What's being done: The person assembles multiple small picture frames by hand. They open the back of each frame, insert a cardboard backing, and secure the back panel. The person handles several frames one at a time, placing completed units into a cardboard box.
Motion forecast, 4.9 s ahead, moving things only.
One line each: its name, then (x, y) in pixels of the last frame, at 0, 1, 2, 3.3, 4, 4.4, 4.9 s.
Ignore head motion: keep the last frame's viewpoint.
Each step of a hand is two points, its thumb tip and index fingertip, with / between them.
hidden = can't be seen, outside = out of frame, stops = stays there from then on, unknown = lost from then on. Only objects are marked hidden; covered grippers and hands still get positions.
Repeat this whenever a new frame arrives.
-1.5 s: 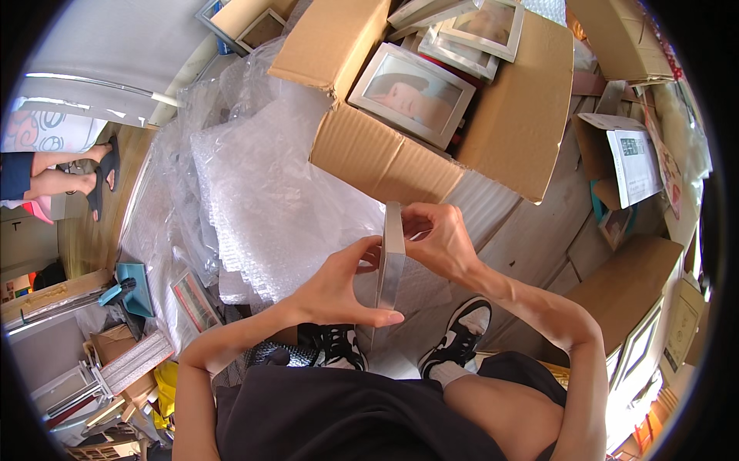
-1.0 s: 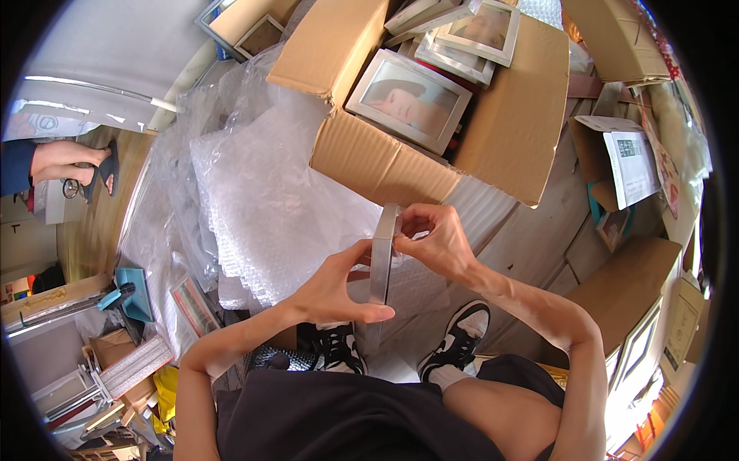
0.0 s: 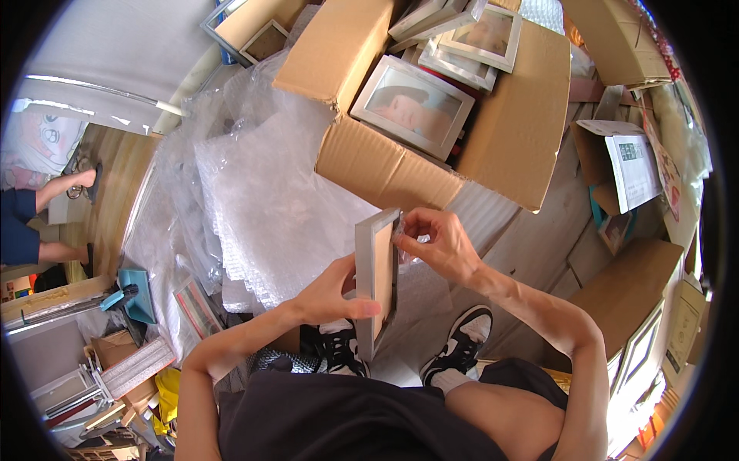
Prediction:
small gray picture frame: (376, 280) (298, 209) (303, 214) (205, 224) (195, 225) (198, 226) (202, 223)
brown cardboard backing: (383, 271) (293, 210) (301, 213) (337, 173) (386, 170) (378, 213) (397, 153)
small black hanger clip: hidden (340, 271) hidden (261, 237) (248, 245) (252, 249) (257, 245)
left hand: (380, 308)/(385, 247) (227, 236)/(340, 153) (262, 235)/(348, 161) (142, 241)/(218, 172) (132, 248)/(210, 173) (136, 250)/(217, 177) (139, 246)/(222, 173)
right hand: (396, 237)/(403, 239) (371, 306)/(338, 260) (359, 285)/(341, 251) (415, 178)/(413, 176) (456, 212)/(456, 208) (467, 244)/(469, 260) (448, 133)/(448, 139)

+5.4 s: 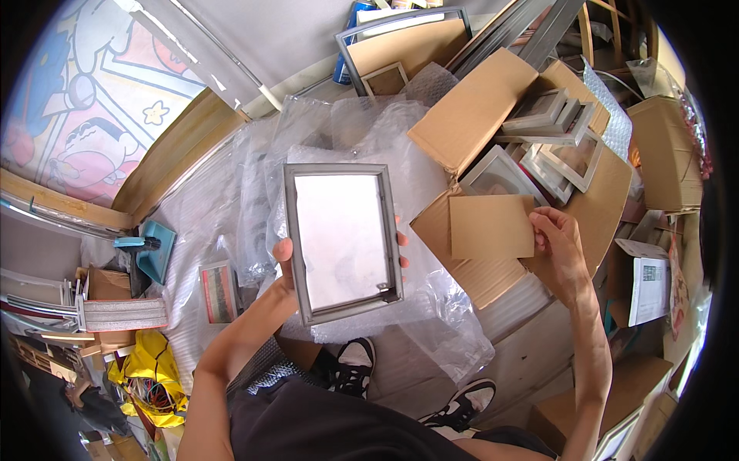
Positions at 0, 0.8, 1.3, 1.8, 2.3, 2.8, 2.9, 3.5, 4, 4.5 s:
small gray picture frame: (343, 241) (358, 244) (365, 254) (364, 247) (361, 242) (419, 251) (414, 247) (412, 247) (322, 205) (295, 219)
photo of a person in red: (341, 240) (365, 244) (377, 255) (372, 249) (375, 242) (429, 255) (424, 251) (429, 252) (382, 261) (380, 259)
small black hanger clip: (382, 286) (397, 289) (416, 304) (446, 285) (456, 274) hidden hidden hidden hidden hidden
left hand: (279, 247)/(394, 215) (303, 253)/(404, 211) (309, 270)/(411, 209) (297, 248)/(409, 211) (300, 245)/(403, 203) (418, 307)/(388, 208) (411, 301)/(381, 204) (404, 308)/(401, 251) (291, 191)/(347, 211) (242, 209)/(338, 218)
right hand: (534, 215)/(530, 219) (505, 246)/(514, 222) (433, 320)/(431, 296) (452, 290)/(444, 281) (467, 255)/(437, 258) (460, 234)/(411, 236) (468, 228)/(418, 233) (465, 240)/(439, 240) (405, 316)/(411, 280) (408, 274)/(417, 272)

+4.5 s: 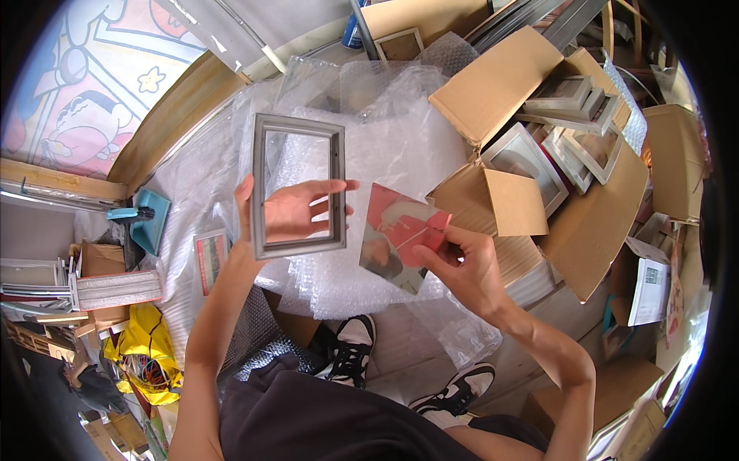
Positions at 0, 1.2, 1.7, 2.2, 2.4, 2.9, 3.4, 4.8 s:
small gray picture frame: (299, 186) (134, 200) (225, 170) (350, 204) (381, 218) (390, 238) (392, 254) (397, 240)
photo of a person in red: (401, 237) (204, 267) (214, 267) (224, 267) stops
clear frame pane: hidden hidden (342, 150) (425, 167) (389, 211) (390, 236) (392, 253) (396, 241)
left hand: (239, 173)/(346, 186) (82, 227)/(162, 155) (155, 167)/(293, 156) (290, 211)/(390, 160) (325, 241)/(412, 149) (332, 278)/(444, 177) (318, 280)/(451, 209) (318, 245)/(458, 214)
right hand: (421, 253)/(430, 250) (228, 281)/(233, 286) (398, 220)/(396, 196) (475, 255)/(490, 258) (439, 294)/(447, 293) (391, 334)/(385, 290) (395, 327)/(356, 267) (437, 295)/(436, 254)

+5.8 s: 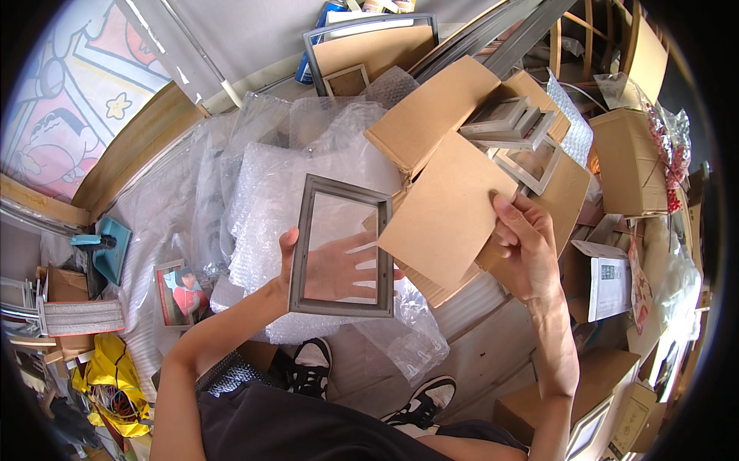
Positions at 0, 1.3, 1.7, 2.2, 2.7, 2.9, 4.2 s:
small gray picture frame: (343, 247) (362, 259) (374, 262) (355, 265) (356, 265) (361, 269) (350, 248)
brown cardboard backing: (448, 211) (429, 225) (376, 264) (355, 268) (356, 268) (359, 272) (350, 251)
clear frame pane: (343, 247) (359, 274) hidden hidden hidden hidden hidden
left hand: (286, 229)/(391, 235) (299, 254)/(411, 242) (319, 256)/(418, 242) (290, 241)/(408, 244) (281, 245)/(412, 246) (289, 262)/(411, 247) (291, 262)/(389, 207)
right hand: (502, 196)/(488, 202) (481, 240)/(477, 236) (415, 237)/(424, 254) (392, 249)/(418, 239) (417, 249)/(416, 222) (404, 257)/(407, 254) (445, 246)/(432, 223)

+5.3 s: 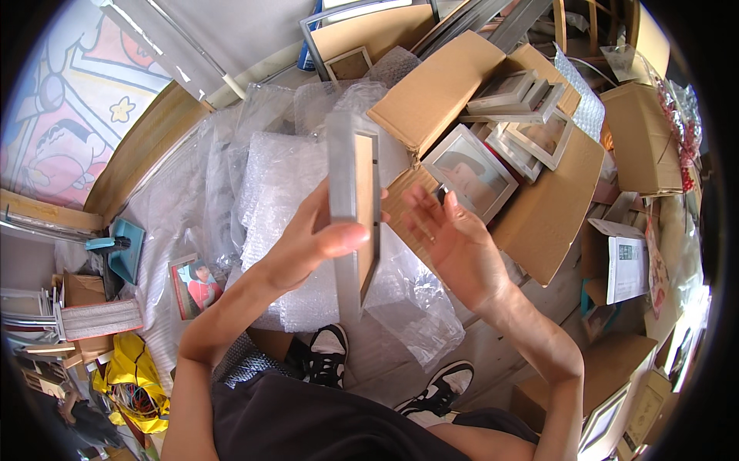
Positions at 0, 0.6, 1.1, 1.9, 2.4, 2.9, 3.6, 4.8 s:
small gray picture frame: (353, 213) (349, 215) (325, 203) (326, 215) (334, 221) (344, 225) (363, 225) (362, 220)
brown cardboard backing: (365, 213) (407, 211) (353, 193) (334, 209) (341, 215) (350, 218) (363, 213) (359, 210)
clear frame pane: hidden (356, 211) (320, 204) hidden hidden hidden hidden hidden
small black hanger clip: (441, 194) (416, 209) (395, 223) (401, 250) (401, 254) (410, 249) hidden hidden
left hand: (362, 235)/(372, 173) (353, 229)/(370, 177) (331, 241)/(346, 149) (301, 234)/(361, 164) (303, 225)/(377, 166) (308, 201)/(384, 176) (315, 192)/(381, 190) (305, 226)/(377, 197)
right hand: (457, 193)/(437, 194) (427, 209)/(400, 201) (412, 223)/(402, 229) (406, 262)/(413, 259) (414, 272)/(414, 264) (410, 259)/(416, 250) (418, 241)/(421, 230) (413, 251)/(421, 239)

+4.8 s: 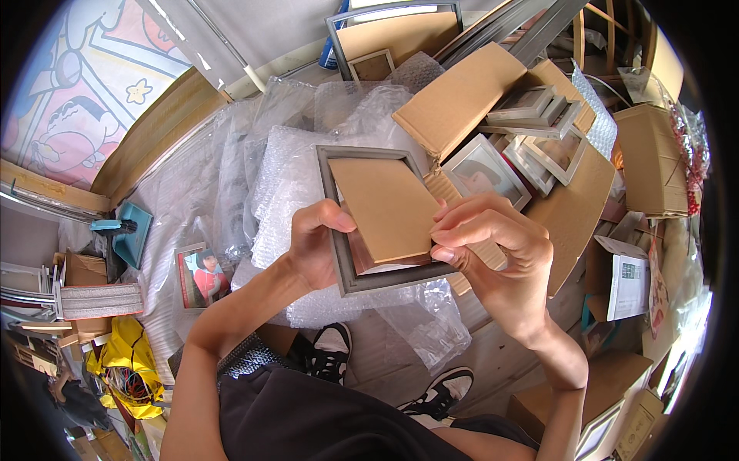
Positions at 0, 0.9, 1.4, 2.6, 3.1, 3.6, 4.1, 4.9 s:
small gray picture frame: (387, 220) (389, 213) (384, 225) (394, 220) (418, 231) (340, 183) (338, 200) (447, 214)
brown cardboard backing: (387, 210) (390, 211) (383, 221) (394, 220) (418, 231) (339, 180) (336, 198) (447, 213)
small black hanger clip: hidden hidden (395, 280) (402, 283) (407, 283) stops
left hand: (331, 222)/(403, 199) (367, 211)/(427, 197) (355, 251)/(395, 219) (385, 239)/(387, 235) (403, 251)/(403, 237) (303, 206)/(315, 194) (304, 219)/(314, 207) (420, 230)/(430, 218)
right hand: (435, 253)/(446, 241) (401, 275)/(402, 260) (412, 292)/(404, 267) (432, 244)/(433, 237) (428, 238)/(444, 203) (422, 312)/(420, 284) (423, 310)/(414, 307) (511, 280)/(508, 268)

